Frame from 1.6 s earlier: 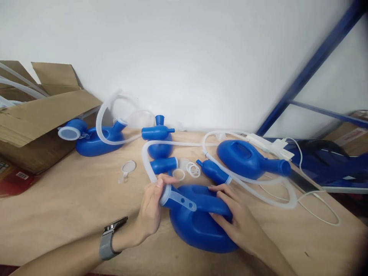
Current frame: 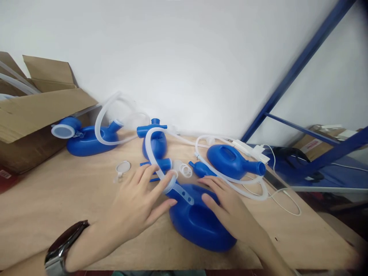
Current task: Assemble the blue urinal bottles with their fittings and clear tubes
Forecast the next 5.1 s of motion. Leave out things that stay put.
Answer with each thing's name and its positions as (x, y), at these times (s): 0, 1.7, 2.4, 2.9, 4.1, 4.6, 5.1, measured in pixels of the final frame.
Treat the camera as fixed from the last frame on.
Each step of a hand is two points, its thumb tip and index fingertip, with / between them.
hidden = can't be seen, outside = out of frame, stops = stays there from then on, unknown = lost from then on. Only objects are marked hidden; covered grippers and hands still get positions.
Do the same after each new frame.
blue urinal bottle with tube cap: (200, 218) (194, 209) (191, 197) (181, 191) (184, 193) stops
blue receiver cup with handle: (161, 166) (161, 166) hidden hidden hidden hidden (153, 165)
long clear tube with metal clip: (173, 136) (173, 136) (173, 136) (173, 136) hidden hidden (204, 124)
left hand: (172, 200)/(174, 175) (181, 179)/(182, 175) (174, 171)/(175, 168) (166, 167)/(167, 163) (158, 166)/(164, 156) (162, 165)/(170, 151) (156, 170)/(160, 155)
right hand: (197, 195)/(195, 183) (198, 200)/(191, 191) unknown

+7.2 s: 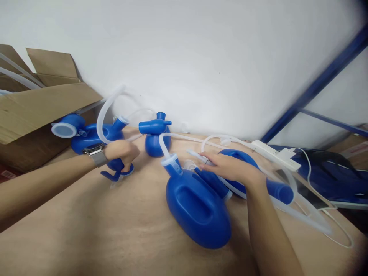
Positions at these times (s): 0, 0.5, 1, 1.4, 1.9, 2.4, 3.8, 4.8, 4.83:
blue receiver cup with handle: (117, 166) (117, 167) (143, 167) (209, 167) (191, 168) (190, 172) (170, 127) (162, 119) (160, 118)
long clear tube with metal clip: (221, 169) (224, 176) (307, 238) stops
translucent round lid with strap: hidden hidden hidden (253, 174) (224, 174) (214, 169) (186, 108) (176, 99) (173, 98)
right hand: (199, 165)/(198, 154) (200, 166)/(197, 150) (205, 162)/(187, 137) (247, 149)/(215, 131) (245, 201)/(200, 128) (177, 211)/(190, 129) (205, 151)/(190, 141) (201, 145)/(195, 147) (202, 149)/(196, 147)

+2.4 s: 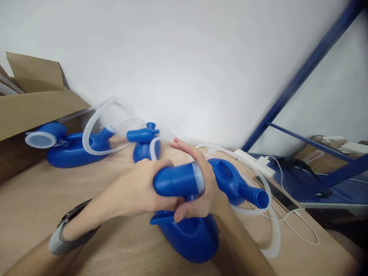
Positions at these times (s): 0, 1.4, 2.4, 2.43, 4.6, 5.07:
blue receiver cup with handle: (177, 181) (160, 138) (152, 130) (150, 129) hidden (152, 146)
long clear tube with metal clip: (275, 234) (275, 234) (275, 234) (275, 234) (299, 208) (294, 214)
translucent round lid with strap: (199, 177) (174, 121) (165, 113) (162, 112) hidden (103, 136)
left hand: (177, 195)/(175, 175) (175, 151)/(161, 136) (168, 141)/(150, 124) (165, 139)/(147, 123) unknown
right hand: (165, 220)/(178, 141) (191, 160)/(177, 151) (188, 155)/(182, 157) (189, 158)/(184, 157) (191, 160)/(187, 158) (200, 148)/(198, 164)

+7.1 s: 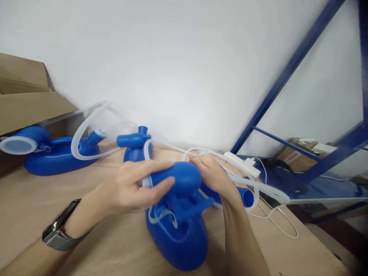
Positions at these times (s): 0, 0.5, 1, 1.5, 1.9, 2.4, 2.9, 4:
blue receiver cup with handle: (175, 180) (141, 138) (151, 146) (150, 145) (152, 146) (152, 147) (152, 146) (156, 154)
long clear tube with metal clip: (265, 189) (260, 161) (280, 159) (282, 163) (283, 169) (285, 171) (284, 169) (283, 190)
translucent round lid with strap: (146, 182) (108, 143) (119, 151) (117, 149) (118, 150) (119, 152) (118, 152) (123, 159)
left hand: (161, 181)/(171, 167) (142, 148)/(132, 128) (153, 159)/(145, 137) (151, 159)/(142, 135) (153, 161)/(144, 136) (155, 164)/(145, 138) (155, 163)/(143, 137) (157, 168)/(150, 141)
right hand: (188, 153)/(196, 171) (197, 150)/(193, 164) (205, 136)/(200, 137) (189, 147)/(185, 144) (187, 146)/(186, 147) (185, 147)/(185, 149) (183, 148)/(182, 149) (200, 140)/(207, 135)

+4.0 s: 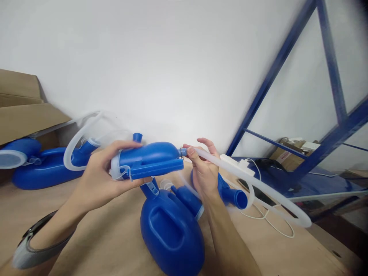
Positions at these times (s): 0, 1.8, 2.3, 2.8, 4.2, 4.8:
blue urinal bottle with tube cap: (172, 231) (172, 231) (172, 231) (181, 235) (155, 234) (128, 217)
blue urinal bottle with open neck: (221, 189) (221, 189) (221, 189) (221, 189) (228, 202) (221, 188)
blue receiver cup with handle: (148, 160) hidden (144, 182) (172, 186) (160, 172) (142, 166)
long clear tube with metal clip: (265, 188) (176, 143) (241, 249) (268, 271) outside outside
translucent round lid with strap: (115, 166) hidden (126, 188) (160, 194) hidden hidden
right hand: (189, 145)/(197, 139) (276, 156)/(268, 156) (249, 167)/(251, 167) (243, 167)/(240, 168) (214, 211)/(193, 172) (202, 175)/(199, 162)

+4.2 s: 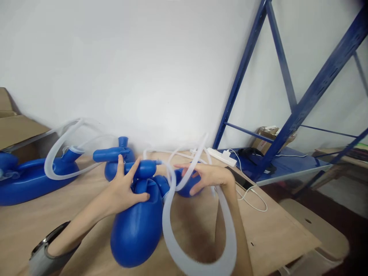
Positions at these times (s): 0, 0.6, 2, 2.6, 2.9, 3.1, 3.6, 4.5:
blue urinal bottle with tube cap: (138, 224) (113, 213) (154, 156) (145, 158) (147, 158) (142, 158) stops
blue urinal bottle with open neck: (190, 182) (190, 172) (220, 167) (208, 164) (196, 177) (171, 186) (156, 245) (154, 234)
blue receiver cup with handle: (143, 169) (124, 166) (167, 136) (153, 140) stops
long clear tube with metal clip: (198, 268) outside (196, 212) (183, 207) (179, 226) stops
white sealing ring: hidden hidden (138, 179) (138, 179) (138, 179) (138, 179) (138, 179) (119, 186)
left hand: (148, 193)/(137, 158) (118, 182)/(119, 158) (161, 145)/(166, 129) (148, 148)/(150, 135) (148, 149)/(146, 142) (147, 179)/(151, 159) (133, 187)/(139, 177) (113, 191)/(120, 182)
right hand: (191, 196)/(174, 165) (181, 167)/(180, 157) (230, 139)/(247, 124) (220, 135)/(231, 121) (194, 139)/(197, 129) (155, 154)/(157, 143) outside/(85, 208) (118, 224)/(130, 200)

